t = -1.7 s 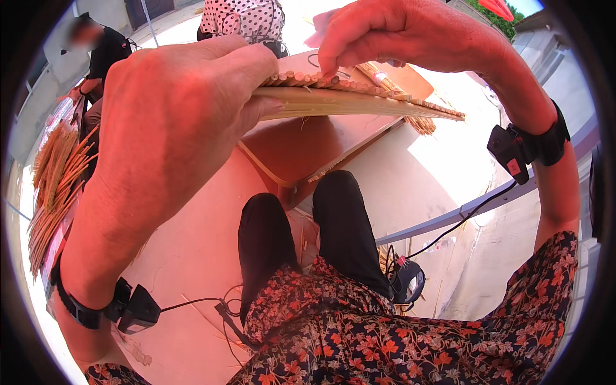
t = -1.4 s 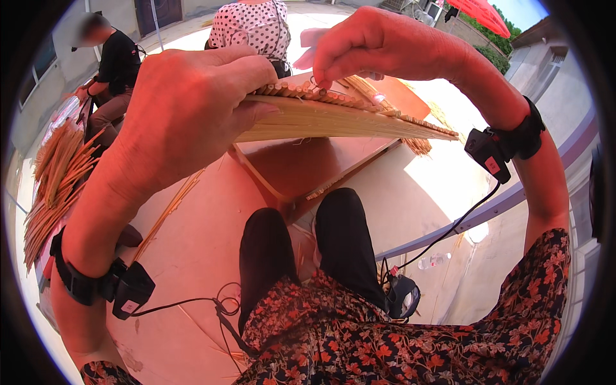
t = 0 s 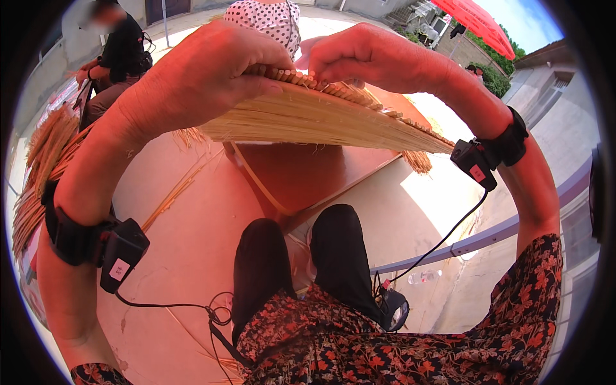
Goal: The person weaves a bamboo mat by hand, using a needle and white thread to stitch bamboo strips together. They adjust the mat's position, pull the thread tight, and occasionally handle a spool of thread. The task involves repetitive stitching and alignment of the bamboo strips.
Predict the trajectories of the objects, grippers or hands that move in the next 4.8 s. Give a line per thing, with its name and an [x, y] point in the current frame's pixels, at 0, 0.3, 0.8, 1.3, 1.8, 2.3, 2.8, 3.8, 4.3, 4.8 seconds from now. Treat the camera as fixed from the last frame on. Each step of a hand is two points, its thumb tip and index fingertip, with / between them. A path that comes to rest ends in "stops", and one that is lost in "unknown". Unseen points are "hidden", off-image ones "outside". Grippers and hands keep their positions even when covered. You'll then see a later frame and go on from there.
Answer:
bamboo strip mat: [313, 116] [315, 116] [329, 106] [331, 101] [294, 179] [296, 219] [295, 222] [293, 225] stops
left hand: [266, 82]/[282, 64] [269, 86]/[283, 67] [295, 62]/[305, 48] [299, 47]/[302, 41] [258, 247]/[278, 225] [270, 284]/[282, 266] [272, 281]/[286, 270] [268, 280]/[286, 266] [269, 282]/[282, 269] [274, 282]/[281, 270]
right hand: [324, 75]/[313, 75] [322, 80]/[316, 83] [347, 61]/[337, 62] [347, 47]/[336, 52] [320, 246]/[319, 231] [304, 283]/[305, 277] [309, 284]/[311, 280] [311, 277]/[310, 270] [308, 277]/[305, 269] [304, 275]/[304, 270]

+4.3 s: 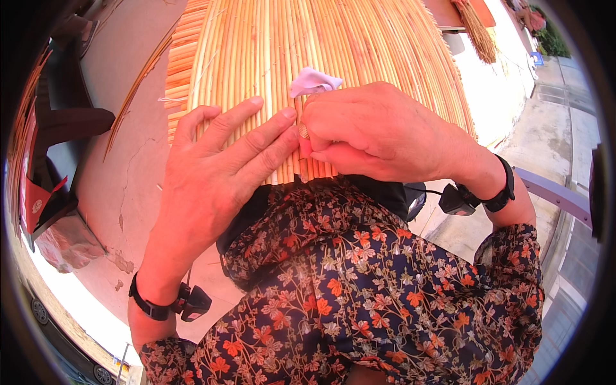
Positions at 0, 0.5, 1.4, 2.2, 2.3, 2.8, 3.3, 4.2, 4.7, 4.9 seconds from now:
bamboo strip mat: [308, 56] [298, 55] [423, 14] [271, 9] [270, 16] outside hidden outside outside outside
left hand: [254, 159]/[279, 137] [262, 163]/[276, 140] [203, 11]/outside [214, 143]/[224, 128] [216, 144]/[223, 127] unknown
right hand: [323, 158]/[321, 142] [317, 155]/[319, 144] outside [331, 139]/[344, 129] [322, 140]/[334, 131] unknown

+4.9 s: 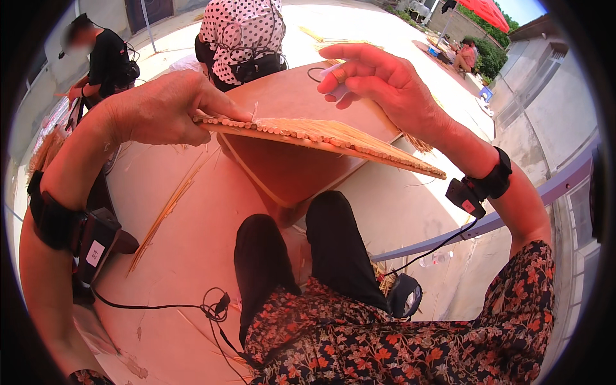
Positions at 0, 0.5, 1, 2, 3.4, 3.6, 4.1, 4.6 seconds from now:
bamboo strip mat: [318, 137] [295, 109] [323, 92] [332, 75] [330, 120] [327, 142] [309, 127] [349, 95]
needle with white thread: hidden hidden hidden hidden hidden hidden [276, 55] [316, 28]
left hand: [200, 130]/[245, 114] [233, 94]/[267, 83] [258, 60]/[278, 54] [284, 61]/[315, 37] [151, 166]/[203, 113] [164, 179]/[233, 130] [165, 131]/[247, 74] [209, 56]/[270, 33]
right hand: [353, 78]/[324, 56] [402, 106]/[370, 70] [422, 158]/[386, 121] [330, 244]/[321, 247] [355, 285]/[346, 275] [444, 218]/[460, 207] [300, 46]/[286, 43] [319, 13]/[332, 27]

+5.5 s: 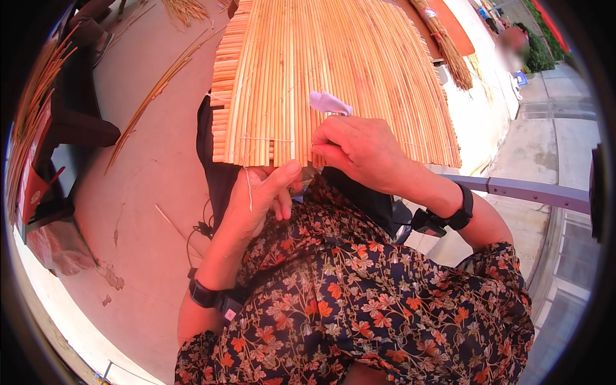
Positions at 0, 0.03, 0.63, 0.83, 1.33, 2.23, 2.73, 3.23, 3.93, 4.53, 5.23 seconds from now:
left hand: [293, 166]/[296, 178] [297, 161]/[299, 175] [299, 162]/[296, 166] [295, 160]/[293, 167] [314, 188]/[299, 153] [305, 222]/[309, 195] [311, 240]/[311, 216] [314, 240]/[319, 214] [331, 240]/[325, 220] [313, 242]/[308, 217] [325, 254]/[316, 220]
right hand: [321, 152]/[327, 146] [320, 153]/[327, 147] [307, 160]/[317, 153] [310, 157]/[313, 149] [428, 89]/[362, 59] [437, 156]/[318, 166] [439, 158]/[315, 191] [445, 168]/[316, 189] [454, 257]/[316, 181] [470, 215]/[321, 189] [446, 185]/[323, 185]

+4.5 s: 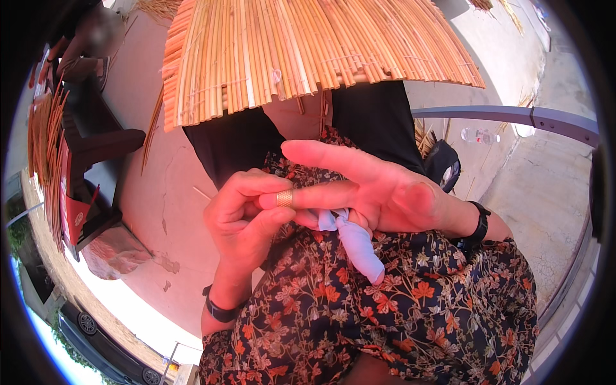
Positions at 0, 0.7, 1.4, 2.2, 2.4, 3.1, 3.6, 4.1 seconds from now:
left hand: [288, 211]/[280, 185] [309, 221]/[290, 186] [315, 211]/[294, 209] [313, 210]/[299, 196] [310, 211]/[299, 197] [311, 205]/[299, 195] [309, 209]/[298, 199] [317, 207]/[303, 191]
right hand: [462, 179]/[290, 152] [434, 129]/[294, 148] [441, 191]/[288, 168] [438, 200]/[293, 159] [434, 196]/[294, 158] [452, 225]/[292, 158] [446, 227]/[293, 163] [440, 203]/[294, 154]

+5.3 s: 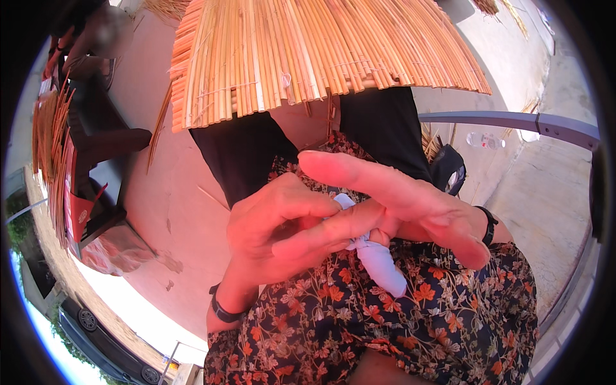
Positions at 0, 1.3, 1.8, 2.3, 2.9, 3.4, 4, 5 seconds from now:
left hand: [335, 245]/[322, 228] [426, 309]/[380, 311] [397, 309]/[361, 311] [393, 298]/[347, 300] [476, 339]/[476, 340] [529, 323]/[525, 315] [537, 278]/[528, 263] [511, 260]/[517, 210]
right hand: [537, 287]/[301, 164] [527, 351]/[461, 357] [526, 353]/[453, 375] [519, 369]/outside [529, 343]/[494, 353] unknown

